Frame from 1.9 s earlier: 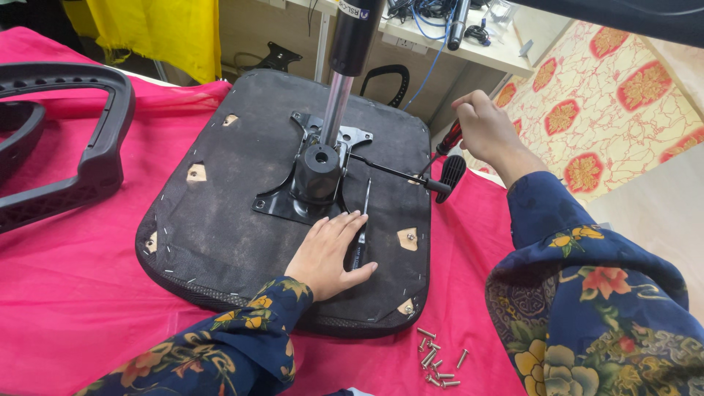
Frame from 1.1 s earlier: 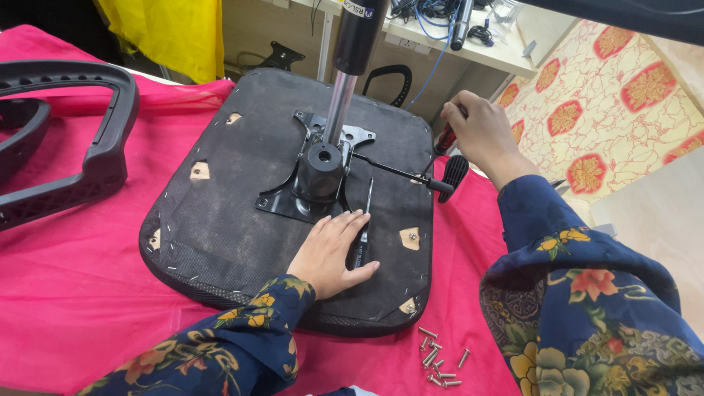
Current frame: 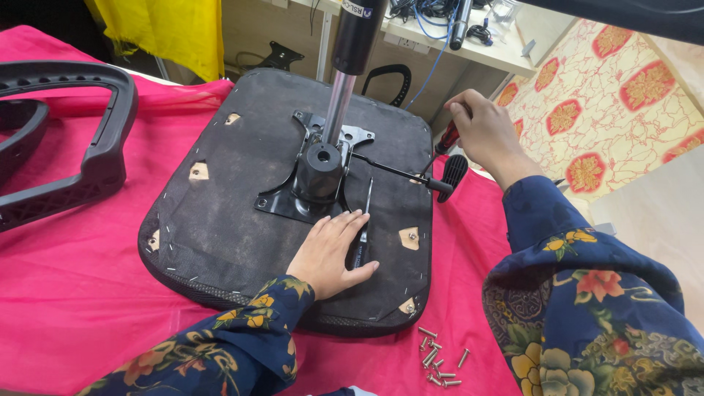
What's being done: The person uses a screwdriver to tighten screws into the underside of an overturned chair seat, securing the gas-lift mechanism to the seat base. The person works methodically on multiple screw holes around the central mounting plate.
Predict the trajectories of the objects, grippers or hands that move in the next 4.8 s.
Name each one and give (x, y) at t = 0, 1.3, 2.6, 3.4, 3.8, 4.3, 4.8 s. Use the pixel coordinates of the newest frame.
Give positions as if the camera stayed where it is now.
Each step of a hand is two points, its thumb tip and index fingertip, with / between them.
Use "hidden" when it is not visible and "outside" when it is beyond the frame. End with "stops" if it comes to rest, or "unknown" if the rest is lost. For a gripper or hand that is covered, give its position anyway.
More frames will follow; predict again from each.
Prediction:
right hand: (458, 110)/(455, 115) (458, 107)/(462, 107) (456, 113)/(455, 103) (457, 118)/(468, 117) (453, 111)/(453, 102) (455, 108)/(455, 95) (450, 104)/(446, 97)

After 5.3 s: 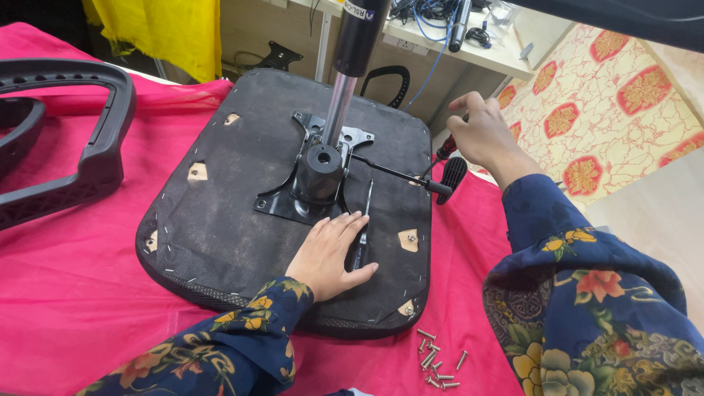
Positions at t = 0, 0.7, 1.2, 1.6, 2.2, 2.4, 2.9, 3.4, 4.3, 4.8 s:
right hand: (454, 122)/(458, 108) (459, 122)/(465, 107) (470, 123)/(474, 123) (464, 127)/(468, 121) (469, 119)/(463, 128) (468, 118)/(471, 124) (467, 123)/(470, 127) (468, 128)/(476, 132) (452, 129)/(461, 125) (455, 131)/(463, 132)

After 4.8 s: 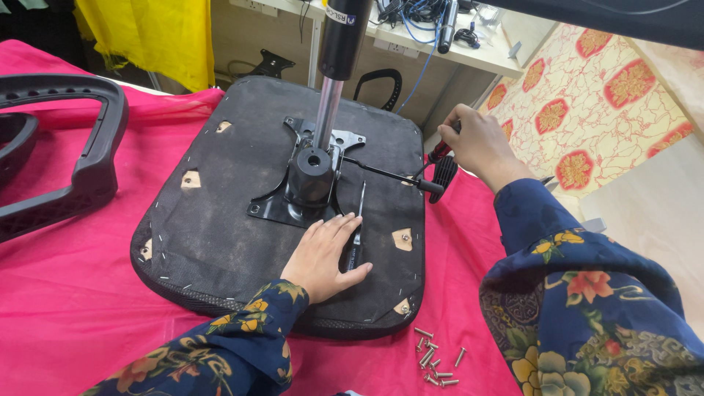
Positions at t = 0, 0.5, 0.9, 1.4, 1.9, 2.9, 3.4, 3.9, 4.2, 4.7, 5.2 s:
red-handled screwdriver: (441, 150) (468, 156) (473, 243) (453, 318) (450, 326) (461, 310) (447, 291) (436, 282) (419, 281) stops
black-handled screwdriver: (357, 236) (357, 236) (365, 231) (379, 247) (372, 254) (364, 251) stops
silver screw: hidden hidden hidden hidden hidden (424, 320) (422, 298) (409, 290) (396, 290) stops
left hand: (368, 268)/(356, 216) (370, 266)/(358, 215) (356, 263)/(364, 227) (360, 277)/(370, 257) (370, 282)/(353, 233) (353, 248)/(351, 222) (350, 237)/(353, 219) (330, 238)/(307, 206) (332, 233)/(286, 185) (331, 232)/(290, 186) (327, 210)/(289, 184)
right hand: (443, 129)/(451, 129) (482, 147)/(484, 149) (487, 252)/(468, 248) (436, 329)/(435, 322) (426, 340)/(438, 340) (438, 319)/(447, 322) (422, 298)/(429, 302) (408, 293)/(417, 295) (394, 293)/(403, 294) (392, 296)/(402, 298) (392, 291)/(403, 292)

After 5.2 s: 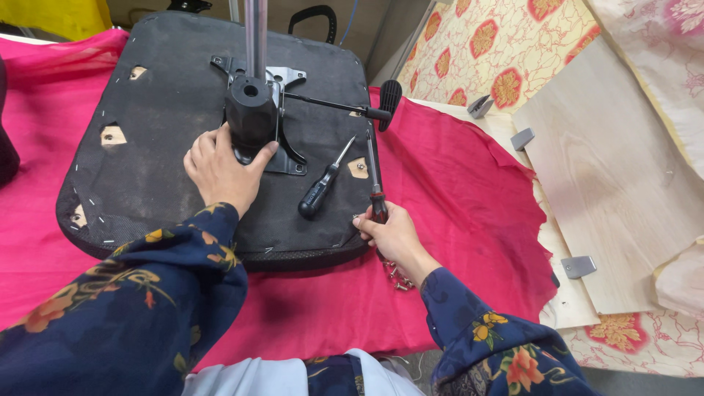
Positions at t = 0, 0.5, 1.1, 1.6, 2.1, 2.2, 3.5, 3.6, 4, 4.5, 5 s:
red-handled screwdriver: (378, 205) (353, 162) (337, 137) (314, 135) (306, 140) (305, 141) (328, 114) (327, 115) (326, 117) (323, 113) (315, 110)
silver screw: (356, 218) (322, 175) (308, 159) (298, 165) (292, 169) (290, 171) (300, 160) stops
left hand: (276, 149)/(229, 126) (262, 140)/(225, 124) (262, 140)/(225, 123) (260, 138)/(224, 121) (255, 147)/(223, 135) (262, 161)/(244, 151) (308, 165)/(297, 159) stops
right hand: (355, 219)/(364, 218) (322, 179)/(334, 172) (313, 160)/(325, 154) (302, 164)/(314, 153) (296, 169)/(311, 157) (294, 170)/(309, 158) (332, 116)/(346, 84) (325, 120)/(336, 88) (323, 120)/(331, 89) (320, 116)/(326, 87) (319, 81)/(311, 49)

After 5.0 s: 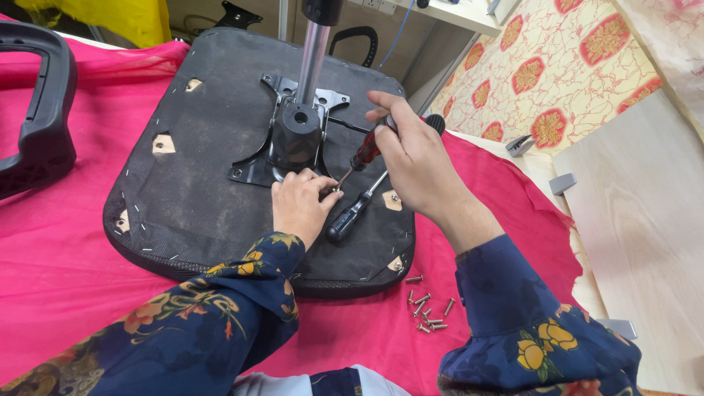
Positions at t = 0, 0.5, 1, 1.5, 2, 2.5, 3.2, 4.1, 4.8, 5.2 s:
left hand: (340, 194)/(334, 186) (340, 194)/(333, 178) (340, 194)/(335, 187) (338, 193)/(331, 188) (339, 197)/(329, 183) (340, 197)/(330, 188) (340, 196)/(331, 188) (337, 195)/(334, 188) (318, 221)/(303, 193) (320, 237)/(302, 198)
right hand: (375, 126)/(371, 93) (365, 106)/(362, 100) (385, 100)/(387, 107) (386, 115)/(383, 97) (389, 112)/(380, 102) (390, 117)/(384, 107) (385, 113)/(380, 99) (389, 121)/(385, 115) (382, 120)/(375, 108) (380, 108)/(376, 99)

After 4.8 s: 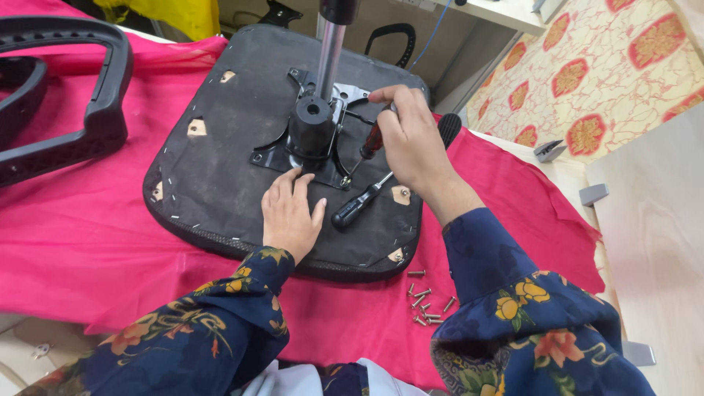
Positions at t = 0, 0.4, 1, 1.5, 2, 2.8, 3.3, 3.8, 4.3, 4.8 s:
red-handled screwdriver: (372, 142) (370, 134) (390, 147) (390, 147) (385, 132) (380, 128) (385, 130) stops
left hand: (323, 202)/(311, 174) (324, 217)/(310, 179) (323, 230)/(317, 185) (318, 230)/(316, 187) (318, 227)/(315, 185) (314, 210)/(314, 183) (307, 191)/(307, 167) stops
right hand: (381, 104)/(376, 93) (382, 93)/(381, 85) (417, 110)/(406, 96) (412, 117)/(404, 95) (400, 95)/(396, 72) (390, 91)/(386, 83) (398, 92)/(397, 79) (405, 89)/(401, 79) (398, 93)/(388, 80) (403, 91)/(391, 82)

